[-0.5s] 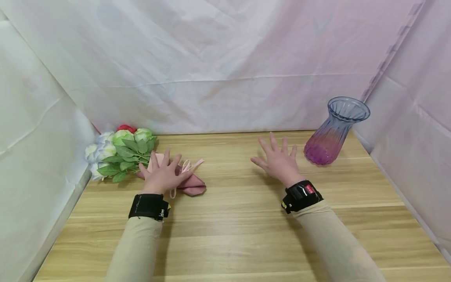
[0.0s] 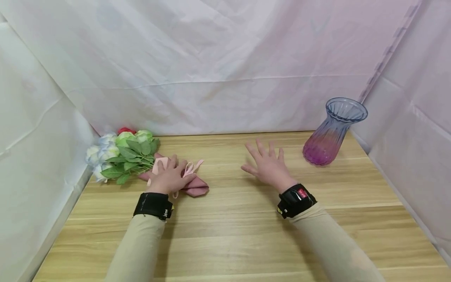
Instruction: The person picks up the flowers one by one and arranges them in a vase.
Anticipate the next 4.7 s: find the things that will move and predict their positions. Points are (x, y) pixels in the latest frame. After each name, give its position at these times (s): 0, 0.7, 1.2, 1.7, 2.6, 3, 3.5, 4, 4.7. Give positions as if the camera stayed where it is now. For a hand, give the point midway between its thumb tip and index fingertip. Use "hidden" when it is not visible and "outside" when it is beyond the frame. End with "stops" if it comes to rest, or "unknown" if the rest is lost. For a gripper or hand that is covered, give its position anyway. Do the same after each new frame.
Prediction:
bunch of artificial flowers: (123, 155) (128, 156) (135, 158) stops
pink wrapping paper: (179, 177) (187, 177) (193, 177) (194, 177) (194, 177) (195, 177) (192, 177) stops
pink ribbon: (188, 170) (194, 171) (200, 171) (199, 176) (199, 176) (199, 176) (193, 181) stops
left hand: (189, 167) (198, 168) (204, 168) (204, 168) (202, 177) (197, 184) (189, 185) (186, 188) (188, 188)

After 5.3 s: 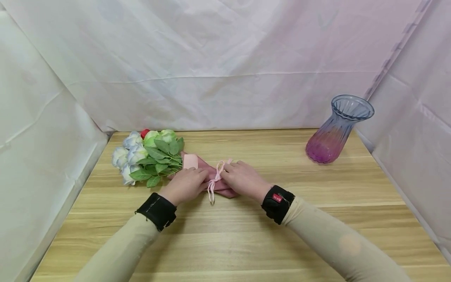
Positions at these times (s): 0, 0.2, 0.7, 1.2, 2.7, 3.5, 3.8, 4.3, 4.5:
left hand: (207, 185) (207, 184) (208, 180) (210, 179) (197, 185) (185, 186) (183, 185) (179, 184) (178, 183)

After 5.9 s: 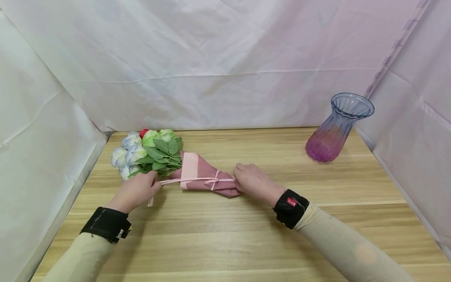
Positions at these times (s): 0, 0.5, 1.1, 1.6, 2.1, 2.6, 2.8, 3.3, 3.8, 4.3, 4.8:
left hand: (156, 186) (149, 187) (144, 187) (141, 188) (140, 190) (142, 185) (148, 181) (169, 175) (190, 178) (200, 184) (207, 187)
right hand: (237, 181) (243, 180) (250, 178) (259, 175) (267, 172) (265, 168) (262, 166) (248, 163) (235, 164) (227, 167) (222, 169)

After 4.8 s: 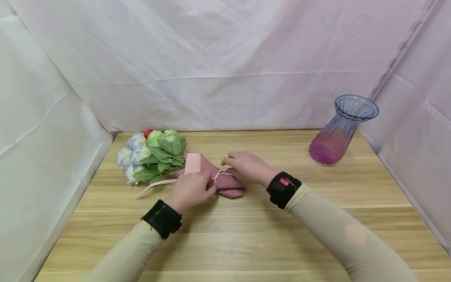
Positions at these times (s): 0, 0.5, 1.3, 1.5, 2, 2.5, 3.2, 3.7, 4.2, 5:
pink ribbon: (217, 176) (217, 176) (218, 178) (218, 178) (218, 179) (217, 174) (216, 174) (213, 169) (212, 162) (218, 157)
left hand: (210, 187) (211, 188) (208, 189) (208, 189) (208, 189) (209, 190) (209, 188) (204, 184) (197, 177) (195, 173)
right hand: (224, 170) (220, 173) (224, 175) (224, 175) (225, 175) (229, 167) (223, 170) (230, 165) (237, 157) (248, 145)

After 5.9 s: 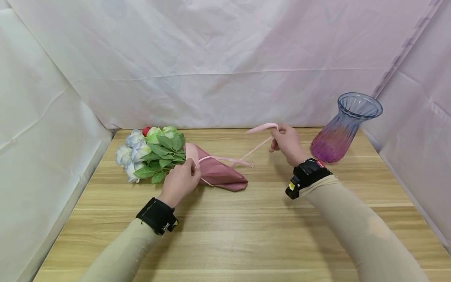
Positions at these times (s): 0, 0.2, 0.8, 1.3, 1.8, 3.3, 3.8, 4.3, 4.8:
pink wrapping paper: (211, 170) (211, 170) (211, 170) (212, 170) (211, 168) (212, 164) (212, 163) (216, 162) (220, 160)
pink ribbon: (233, 163) (233, 164) (224, 160) (220, 159) (209, 152) (143, 187) stops
left hand: (195, 172) (195, 171) (195, 171) (195, 170) (183, 166) (149, 173) (189, 174) (199, 175) (198, 180)
right hand: (273, 130) (274, 128) (234, 157) (233, 175) (234, 176) (236, 173) (237, 173) (234, 170) (237, 164)

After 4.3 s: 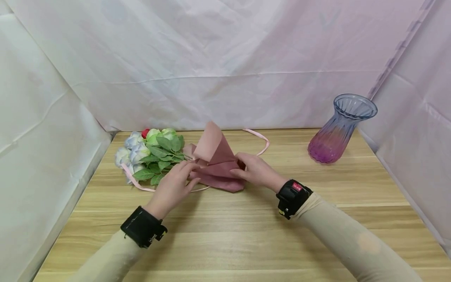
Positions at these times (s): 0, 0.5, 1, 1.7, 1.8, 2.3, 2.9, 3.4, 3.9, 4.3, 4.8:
pink wrapping paper: (214, 162) (218, 161) (220, 158) (221, 162) (222, 162) (221, 162) (221, 164) (221, 164) (223, 164) (225, 165) (228, 166)
left hand: (198, 175) (197, 181) (192, 185) (191, 188) (191, 188) (192, 189) (193, 191) (192, 194) (187, 199) (186, 200) (193, 193)
right hand: (233, 171) (236, 164) (245, 153) (249, 153) (247, 153) (225, 154) (227, 158) (241, 162) (253, 166) (260, 172) (261, 177)

